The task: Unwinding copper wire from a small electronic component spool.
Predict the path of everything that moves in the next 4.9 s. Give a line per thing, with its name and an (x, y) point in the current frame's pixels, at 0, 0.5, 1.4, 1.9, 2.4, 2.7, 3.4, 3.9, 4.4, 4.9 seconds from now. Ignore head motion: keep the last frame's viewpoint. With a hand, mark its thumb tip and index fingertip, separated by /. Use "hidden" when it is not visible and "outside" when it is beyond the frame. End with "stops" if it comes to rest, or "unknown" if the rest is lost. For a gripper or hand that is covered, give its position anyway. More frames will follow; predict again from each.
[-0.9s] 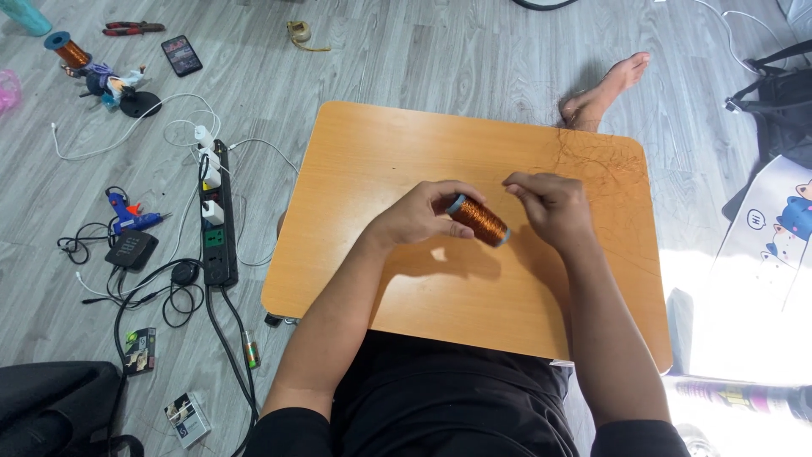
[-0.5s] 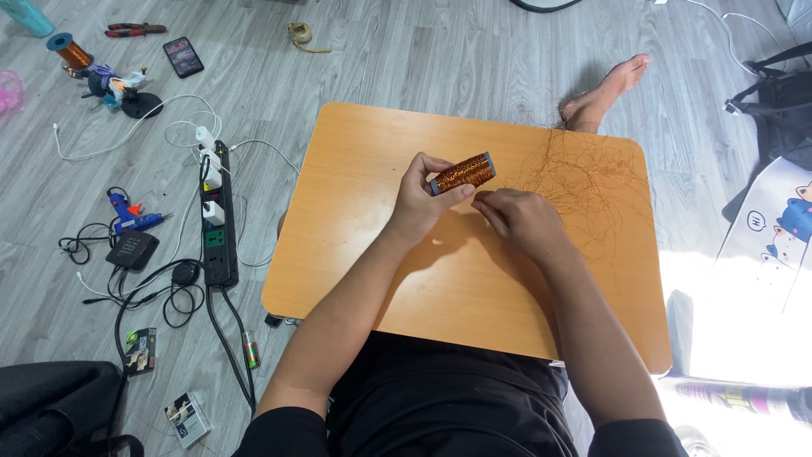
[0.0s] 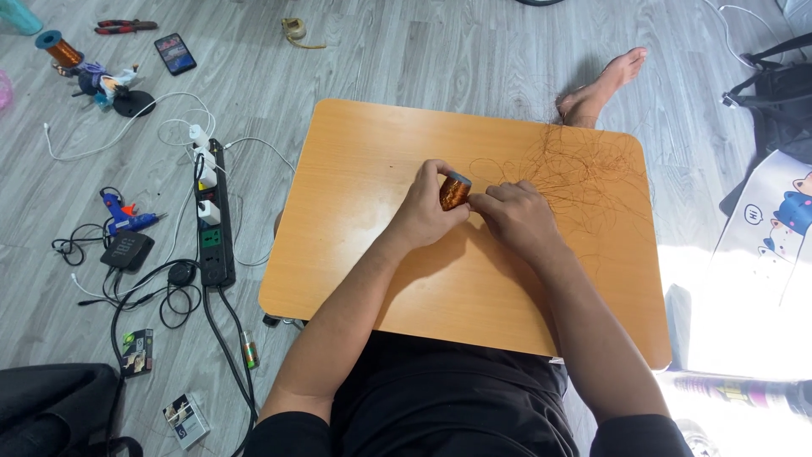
small spool of copper wire: (453, 192) (453, 195) (360, 172) (353, 176) (409, 211) (435, 219) (368, 197) (287, 183) (255, 194) (430, 164)
loose tangled copper wire: (577, 175) (584, 170) (621, 156) (614, 156) (615, 158) (615, 159) (662, 185) (684, 206) (714, 225) (665, 213)
left hand: (468, 212)/(450, 174) (476, 215)/(476, 191) (381, 158)/(365, 143) (386, 171)/(368, 158) (431, 231)/(438, 200) (439, 228)/(435, 199) (381, 197)/(363, 194) (300, 186)/(288, 169) (275, 198)/(270, 182) (462, 162)/(477, 163)
right hand: (477, 204)/(476, 207) (492, 199)/(494, 199) (569, 181)/(569, 181) (562, 178)/(561, 176) (564, 183)/(562, 179) (555, 184)/(556, 178) (630, 192)/(633, 197) (695, 206)/(685, 204) (723, 230)/(699, 246) (566, 161)/(507, 119)

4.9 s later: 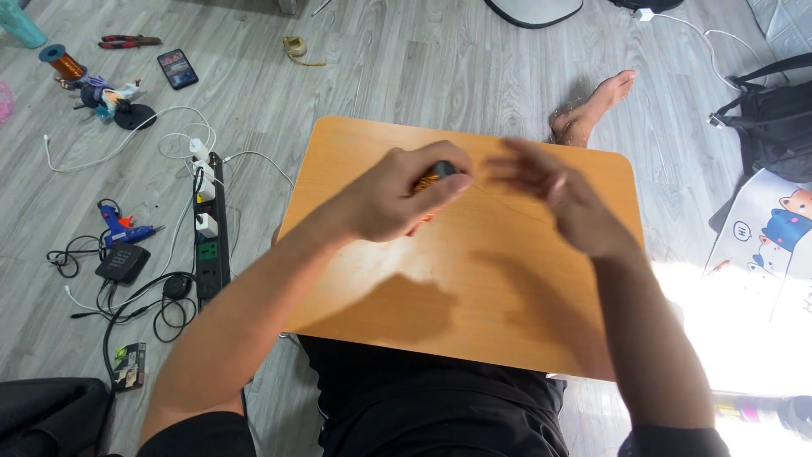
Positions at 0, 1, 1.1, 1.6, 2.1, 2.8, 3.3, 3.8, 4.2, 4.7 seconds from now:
small spool of copper wire: (430, 182) (416, 185) (424, 186) (442, 162) (477, 217) (474, 202) (464, 187) (474, 201) (471, 206) (468, 196)
loose tangled copper wire: (657, 228) (515, 192) (519, 196) (470, 220) (499, 202) (491, 201) (486, 200) (478, 213) (481, 215) (485, 216)
left hand: (461, 179)/(475, 180) (418, 160)/(424, 151) (432, 170)/(431, 154) (437, 160)/(423, 154) (485, 216)/(480, 198) (455, 177)/(465, 184) (461, 183)/(452, 180) (453, 174)/(470, 191) (463, 178)/(481, 212) (452, 182)/(472, 162)
right hand: (561, 180)/(504, 138) (536, 193)/(522, 206) (538, 197)/(523, 210) (481, 222)/(466, 232) (498, 195)/(493, 210) (472, 209)/(482, 229) (489, 195)/(480, 206) (474, 207)/(466, 219) (476, 213)/(470, 226) (483, 210)/(481, 228)

